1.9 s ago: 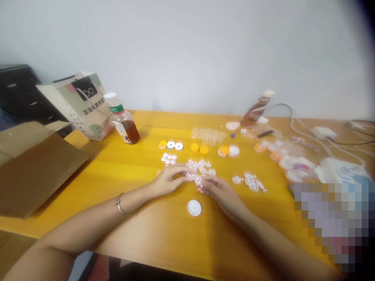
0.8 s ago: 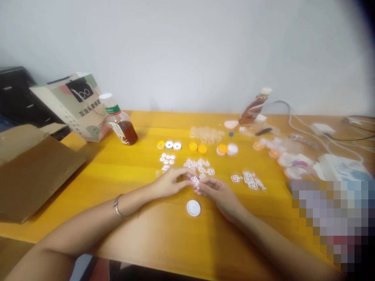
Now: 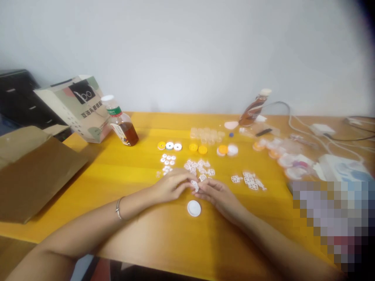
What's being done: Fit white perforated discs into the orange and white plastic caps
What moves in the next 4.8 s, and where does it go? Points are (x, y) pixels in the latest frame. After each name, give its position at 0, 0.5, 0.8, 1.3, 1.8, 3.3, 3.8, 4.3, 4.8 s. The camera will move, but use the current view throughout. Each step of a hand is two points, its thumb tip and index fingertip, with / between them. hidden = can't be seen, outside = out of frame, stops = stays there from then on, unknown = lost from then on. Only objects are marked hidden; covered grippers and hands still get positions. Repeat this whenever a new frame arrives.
stack of white perforated discs: (195, 186) (204, 177) (203, 180) (203, 181) (196, 182) (196, 183) (196, 184) stops
left hand: (192, 184)/(199, 182) (192, 181)/(196, 177) (192, 183)/(190, 181) (189, 181)/(190, 182) (194, 181)/(196, 173) (192, 185)/(196, 177) stops
right hand: (201, 187)/(199, 189) (205, 181)/(205, 172) (204, 180)/(208, 176) (203, 181)/(205, 178) (198, 183)/(200, 177) (199, 186)/(198, 178) stops

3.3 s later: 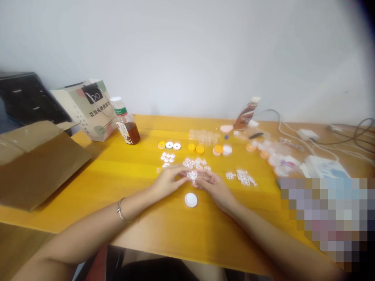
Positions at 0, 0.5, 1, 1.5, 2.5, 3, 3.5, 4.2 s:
stack of white perforated discs: (193, 176) (193, 177) (193, 178) (194, 179) (188, 174) (189, 186) (190, 188) (192, 189)
white and orange round cap: (191, 200) (191, 200) (191, 200) (191, 200) (191, 200) (191, 192) stops
left hand: (189, 178)/(193, 171) (190, 178)/(193, 172) (191, 178)/(194, 173) (190, 178)/(195, 171) (188, 173)/(190, 171) (189, 187)/(194, 185) (191, 191)/(194, 189) (192, 191)/(193, 192)
right hand: (196, 178)/(195, 173) (195, 179)/(193, 173) (195, 179)/(192, 173) (195, 179)/(193, 174) (192, 185)/(196, 175) (188, 197)/(193, 191) stops

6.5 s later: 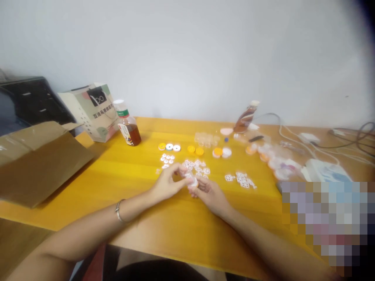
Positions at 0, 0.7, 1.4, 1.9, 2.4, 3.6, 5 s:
left hand: (192, 179)/(188, 173) (191, 179)/(195, 172) (189, 177)/(198, 170) (189, 180)/(194, 164) (187, 173)/(185, 161) (192, 180)/(194, 175) (194, 191)/(203, 183)
right hand: (190, 187)/(188, 182) (192, 189)/(192, 191) (194, 187)/(193, 191) (192, 185)/(192, 187) (191, 185)/(190, 187) (194, 185)/(193, 188) (196, 193)/(191, 196)

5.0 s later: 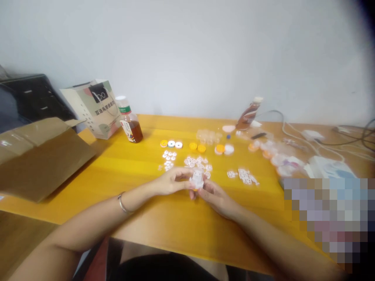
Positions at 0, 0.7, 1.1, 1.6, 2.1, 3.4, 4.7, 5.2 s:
stack of white perforated discs: (197, 180) (198, 179) (200, 182) (194, 182) (196, 185) (200, 178) (203, 170) hidden
white and orange round cap: (197, 184) (199, 185) (200, 187) (200, 184) (200, 186) (202, 183) (203, 172) hidden
clear plastic cover: (197, 176) (198, 176) (199, 178) (192, 182) (194, 185) (199, 176) (204, 168) hidden
left hand: (196, 186)/(206, 179) (197, 183)/(205, 178) (199, 187)/(207, 182) (198, 190)/(203, 179) (196, 192)/(204, 182) (206, 186)/(204, 183) (200, 193)/(198, 170) (205, 238)/(216, 205)
right hand: (198, 189)/(194, 192) (201, 187)/(195, 188) (206, 189)/(197, 187) (203, 177)/(197, 195) (202, 175)/(197, 192) (209, 175)/(195, 174) (202, 172)/(203, 166) unknown

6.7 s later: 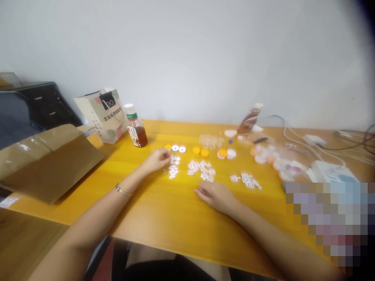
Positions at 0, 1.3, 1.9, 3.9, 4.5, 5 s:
small white disc: (171, 158) (188, 188) hidden hidden hidden hidden
orange cap with center hole: (168, 147) (168, 147) (188, 185) stops
left hand: (172, 160)/(171, 160) (170, 150)/(167, 142) (186, 193)/(192, 180) (170, 169)/(172, 169) (171, 168)/(171, 169) (168, 166)/(169, 167)
right hand: (198, 190)/(205, 197) (199, 190)/(207, 196) (198, 190)/(206, 195) (217, 201)/(210, 197) (196, 182)/(197, 188) (189, 194)/(192, 185)

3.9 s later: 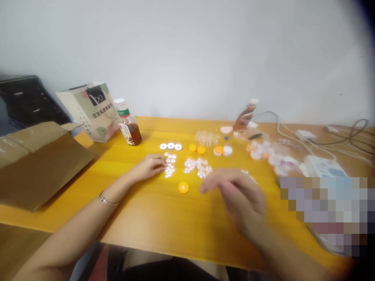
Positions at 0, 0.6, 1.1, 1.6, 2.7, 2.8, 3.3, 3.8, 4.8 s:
left hand: (165, 169)/(168, 168) (166, 167)/(167, 168) (164, 165)/(165, 165) (159, 168)/(161, 168) (183, 186)/(184, 185) (183, 187)/(184, 186) (181, 190)/(184, 190) stops
right hand: (215, 202)/(207, 197) (193, 181)/(194, 188) (186, 194)/(188, 184) (187, 189)/(189, 186) (185, 193)/(184, 186) (185, 193)/(184, 187) (185, 192)/(185, 186) (186, 191)/(183, 186) (186, 191)/(184, 190)

